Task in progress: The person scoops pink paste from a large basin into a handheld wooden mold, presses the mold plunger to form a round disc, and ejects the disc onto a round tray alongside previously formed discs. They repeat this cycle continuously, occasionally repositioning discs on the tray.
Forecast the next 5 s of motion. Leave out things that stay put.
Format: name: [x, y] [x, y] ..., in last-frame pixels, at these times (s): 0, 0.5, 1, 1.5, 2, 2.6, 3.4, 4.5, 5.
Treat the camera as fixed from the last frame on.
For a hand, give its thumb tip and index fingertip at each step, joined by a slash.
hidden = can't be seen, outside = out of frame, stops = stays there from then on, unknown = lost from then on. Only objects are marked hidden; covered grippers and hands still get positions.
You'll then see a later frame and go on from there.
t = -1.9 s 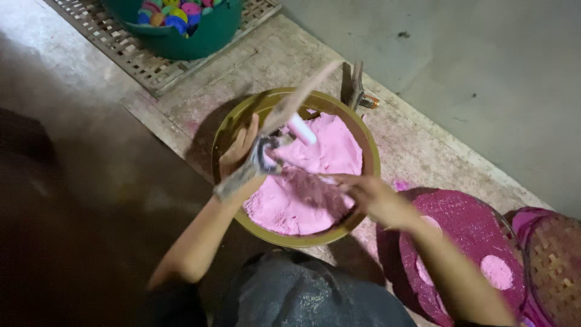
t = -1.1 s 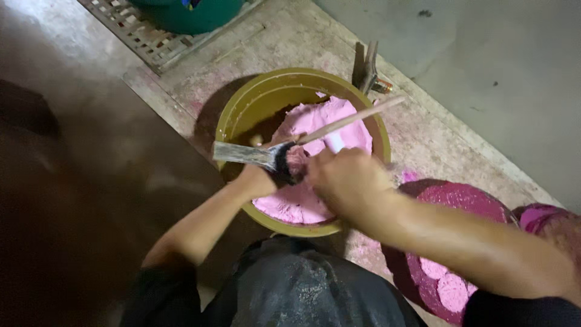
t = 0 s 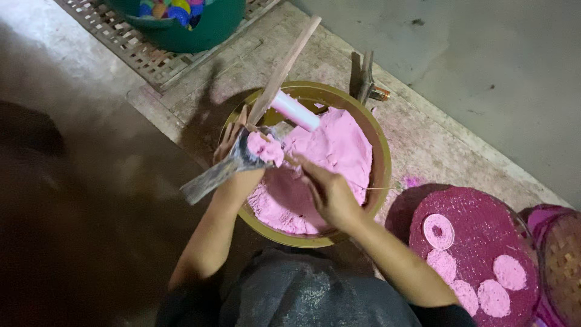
dark wooden mold with brass barrel: [252, 150] [252, 131] [328, 211] [395, 300] [482, 288] [443, 233] [454, 242] outside outside
wooden plunger with white piston: [277, 89] [265, 86] [408, 165] outside [560, 298] [477, 244] [488, 256] outside outside
flat narrow spatula: [292, 162] [291, 163] [274, 203] stops
thin white ring: [438, 232] [438, 232] [438, 232] [438, 232] [438, 232] [438, 232] [438, 232] [458, 221] [425, 230]
round woven tray with magenta mesh and pink discs: [474, 254] [474, 254] [474, 254] [474, 254] [474, 254] [474, 254] [474, 254] [474, 254] [478, 271]
left hand: [269, 149]/[262, 134] [267, 132]/[255, 99] [339, 232]/[345, 229] [411, 325]/[419, 302] [538, 275]/outside [437, 175]/[449, 180] [416, 227]/[414, 204] [452, 217]/[458, 184] [398, 254]/[401, 216]
right hand: [306, 181]/[295, 155] [302, 180]/[292, 159] [427, 184]/[393, 138] outside outside [489, 277]/[468, 286] [504, 289]/[468, 291] outside outside

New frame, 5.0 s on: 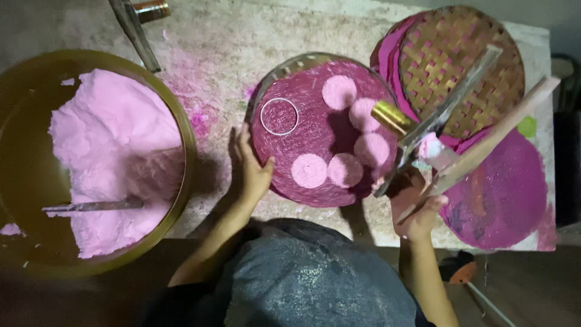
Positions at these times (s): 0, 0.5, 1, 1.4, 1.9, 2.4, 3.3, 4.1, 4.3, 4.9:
dark wooden mold with brass barrel: [416, 141] [408, 151] [301, 178] [283, 149] [284, 137] [273, 145] [311, 111] [429, 159] [328, 192] [159, 271]
wooden plunger with white piston: [463, 165] [459, 178] [340, 162] [306, 128] [312, 127] [298, 136] [350, 126] [451, 185] [353, 224] [242, 285]
thin white ring: [280, 116] [289, 151] [288, 156] [288, 156] [288, 156] [288, 156] [286, 158] [337, 139] [333, 122] [333, 122]
left hand: [273, 154]/[245, 120] [291, 173]/[290, 171] [226, 111]/[283, 91] [214, 94]/[233, 94] [230, 88]/[245, 94] [222, 93]/[237, 100] [279, 156]/[274, 109] [345, 165]/[351, 99] [330, 222]/[334, 192] [168, 266]/[174, 248]
right hand: [445, 203]/[415, 164] [442, 215]/[404, 168] [364, 175]/[341, 198] [335, 146]/[348, 175] [331, 144]/[345, 146] [319, 149]/[328, 164] [361, 165]/[348, 149] [432, 223]/[414, 206] [365, 257]/[381, 215] [271, 280]/[280, 239]

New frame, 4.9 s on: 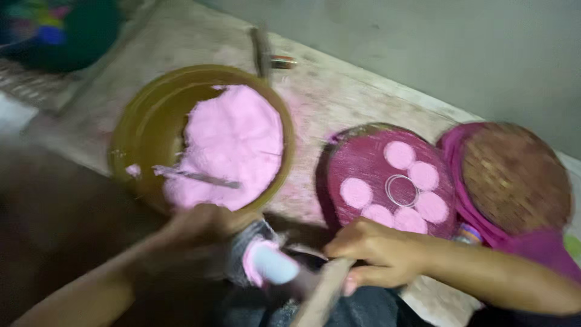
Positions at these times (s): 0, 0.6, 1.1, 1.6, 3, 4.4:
dark wooden mold with brass barrel: [247, 253] [94, 156] [120, 154] [132, 147] [182, 156] [141, 134]
wooden plunger with white piston: [313, 291] [116, 96] [121, 103] [133, 92] [219, 108] [119, 60]
flat narrow spatula: [200, 178] [175, 165] [214, 172] [254, 180] [181, 147] [187, 136]
left hand: [257, 250]/[262, 239] [134, 157]/[140, 157] [145, 143]/[143, 138] [161, 144]/[132, 124] [195, 163]/[194, 147] [158, 127]/[127, 93]
right hand: [348, 292]/[353, 265] [196, 162]/[193, 147] [199, 165]/[200, 160] [264, 184]/[259, 182] [206, 151]/[205, 143] [209, 153]/[196, 131]

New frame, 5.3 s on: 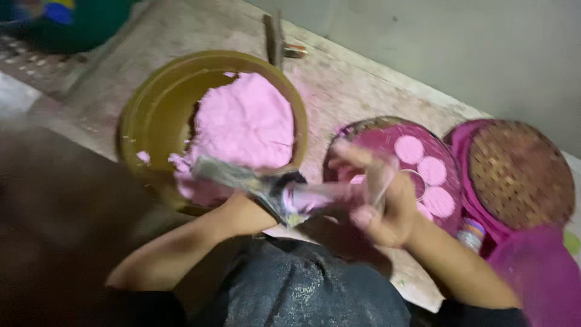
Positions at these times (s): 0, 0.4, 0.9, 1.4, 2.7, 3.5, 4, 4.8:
dark wooden mold with brass barrel: [281, 198] [337, 246] [304, 151] [390, 194] [409, 191] [413, 181] [415, 169] [517, 239]
wooden plunger with white piston: [368, 189] [396, 273] [365, 164] [454, 228] [439, 196] [441, 190] [440, 182] [550, 276]
thin white ring: [409, 184] [409, 184] [409, 184] [409, 184] [409, 184] [409, 184] [409, 184] [404, 198]
left hand: [302, 214]/[306, 192] [351, 267]/[368, 250] [309, 172]/[316, 148] [387, 110]/[429, 103] [386, 128]/[399, 132] [396, 123]/[412, 127] [408, 114]/[418, 118] [383, 217]/[405, 182]
right hand: [358, 221]/[347, 174] [394, 285]/[413, 256] [378, 254]/[367, 229] [469, 289]/[433, 256] [461, 222]/[444, 246] [457, 216]/[452, 241] [449, 207]/[437, 210] [524, 305]/[503, 263]

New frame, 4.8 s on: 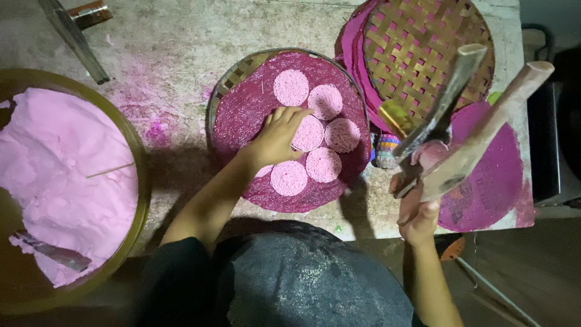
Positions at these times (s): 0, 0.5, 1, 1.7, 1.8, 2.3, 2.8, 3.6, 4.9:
dark wooden mold with brass barrel: [422, 134] [419, 140] [416, 140] [432, 144] [433, 143] [434, 118] [410, 122] [433, 161] [284, 141]
wooden plunger with white piston: [458, 163] [460, 159] [453, 164] [461, 173] [463, 173] [460, 151] [444, 152] [467, 192] [310, 128]
thin white ring: [307, 133] [295, 121] [267, 109] [243, 104] [243, 104] [243, 104] [243, 104] [279, 88] [291, 151]
round woven tray with magenta mesh and pink discs: [290, 130] [290, 130] [290, 130] [290, 130] [290, 130] [290, 130] [285, 121] [286, 141] [286, 141]
pink paste disc: [308, 133] [308, 133] [308, 133] [301, 126] [302, 126] [211, 113] hidden hidden hidden
left hand: [303, 156]/[310, 108] [273, 109]/[264, 79] [249, 102]/[248, 101] [287, 120]/[293, 107] [301, 129]/[296, 101] [218, 116]/[217, 97] [236, 157]/[201, 137] [282, 111]/[284, 97] [210, 80]/[236, 92]
right hand: [435, 209]/[418, 162] [437, 205]/[422, 157] [431, 205]/[419, 160] [435, 212]/[423, 167] [438, 208]/[426, 162] [445, 171]/[426, 147] [425, 192]/[403, 149] [436, 231]/[424, 187] [335, 143]/[344, 160]

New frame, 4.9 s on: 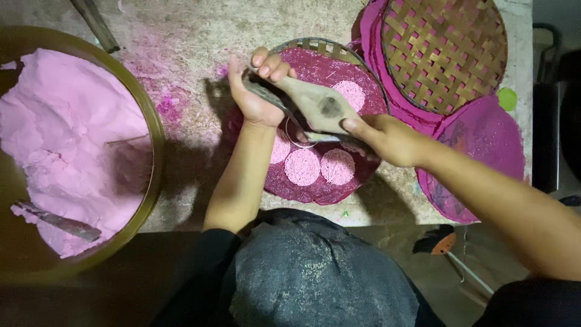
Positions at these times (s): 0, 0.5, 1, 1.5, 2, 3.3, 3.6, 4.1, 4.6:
dark wooden mold with brass barrel: [298, 118] [298, 110] [290, 117] [298, 101] [359, 97] [219, 228] [16, 205] outside outside
wooden plunger with white piston: [324, 106] [327, 105] [314, 110] [323, 98] [388, 98] [254, 242] [190, 213] outside outside
flat narrow spatula: [59, 221] [59, 221] [59, 221] [59, 221] [59, 221] [59, 221] [66, 192] [75, 161] hidden
thin white ring: [303, 131] [303, 131] [303, 131] [303, 131] [300, 128] [300, 50] stops
left hand: [229, 51]/[255, 65] [249, 53]/[266, 66] [238, 52]/[256, 68] [245, 40]/[264, 56] [308, 144]/[288, 98] [214, 222]/[227, 202] [72, 219]/[101, 193] [11, 157]/[11, 149] [2, 143]/[2, 145]
right hand: [348, 123]/[354, 142] [343, 121]/[357, 124] [334, 125]/[342, 139] [338, 114]/[346, 118] [402, 151]/[375, 136] [275, 231]/[283, 202] [211, 178]/[206, 152] [84, 160]/[73, 140] [60, 149]/[80, 137]

